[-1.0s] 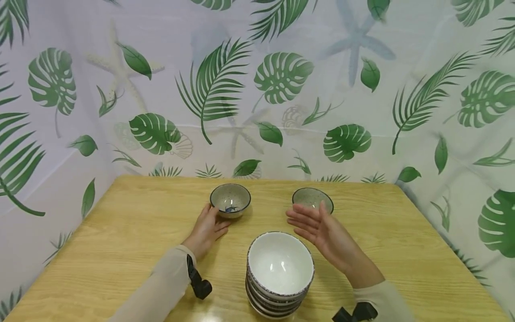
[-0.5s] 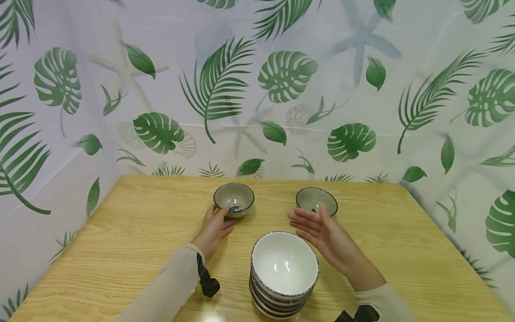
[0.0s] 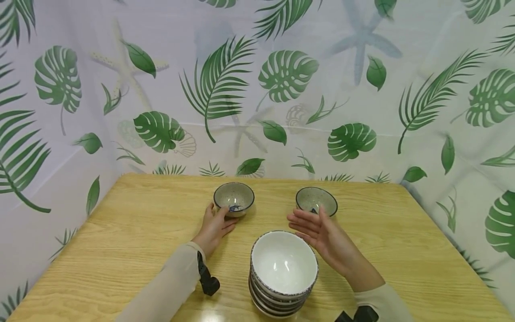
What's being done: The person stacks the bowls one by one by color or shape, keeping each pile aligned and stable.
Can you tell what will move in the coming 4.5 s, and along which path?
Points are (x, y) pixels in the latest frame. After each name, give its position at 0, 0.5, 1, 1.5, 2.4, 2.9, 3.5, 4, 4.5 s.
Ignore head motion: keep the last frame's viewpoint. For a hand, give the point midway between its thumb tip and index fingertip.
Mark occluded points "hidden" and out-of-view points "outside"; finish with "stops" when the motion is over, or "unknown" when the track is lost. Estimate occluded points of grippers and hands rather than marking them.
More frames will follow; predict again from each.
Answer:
speckled blue-rimmed bowl with fish motif: (234, 199) (234, 199) (235, 200) (235, 199) (249, 197) (263, 204) (274, 206) (281, 204) (283, 205)
left hand: (231, 201) (231, 200) (231, 201) (233, 199) (246, 197) (254, 202) (264, 200) (267, 197) (268, 202)

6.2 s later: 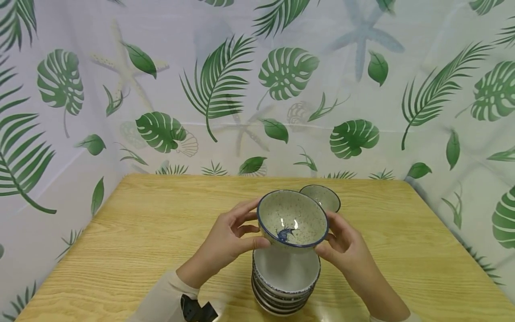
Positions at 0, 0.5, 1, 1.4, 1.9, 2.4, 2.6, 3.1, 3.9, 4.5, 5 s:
speckled blue-rimmed bowl with fish motif: (292, 220) (291, 238) (289, 248) (288, 253) stops
left hand: (275, 212) (274, 226) (276, 236) (275, 241) (275, 242) (275, 243) (276, 243) (275, 242) (273, 238) (262, 208) (249, 193)
right hand: (316, 221) (315, 232) (314, 241) (312, 245) (312, 245) (313, 246) (314, 247) (314, 246) (320, 233) (334, 225) (343, 221)

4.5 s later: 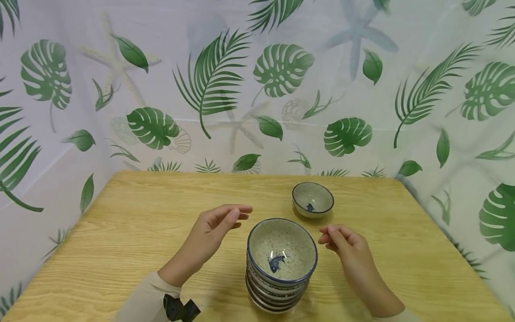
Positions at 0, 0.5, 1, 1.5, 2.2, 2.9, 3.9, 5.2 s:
speckled blue-rimmed bowl with fish motif: (312, 199) (312, 199) (312, 199) (312, 199) (312, 199) (312, 199) (294, 192) (277, 193)
left hand: (256, 206) (243, 191) (236, 190) (236, 195) (243, 200) (244, 202) (250, 199) (257, 195)
right hand: (327, 222) (336, 218) (336, 213) (336, 208) (331, 204) (329, 204) (313, 197) (303, 194)

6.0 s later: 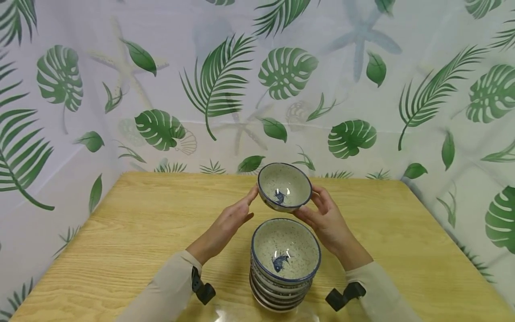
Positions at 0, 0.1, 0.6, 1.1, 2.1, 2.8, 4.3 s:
speckled blue-rimmed bowl with fish motif: (284, 187) (284, 187) (286, 187) (285, 191) (287, 191) (287, 207) (288, 242)
left hand: (262, 192) (262, 192) (258, 184) (265, 187) (268, 189) (271, 202) (273, 230)
right hand: (305, 193) (305, 192) (307, 191) (308, 194) (313, 193) (316, 201) (314, 232)

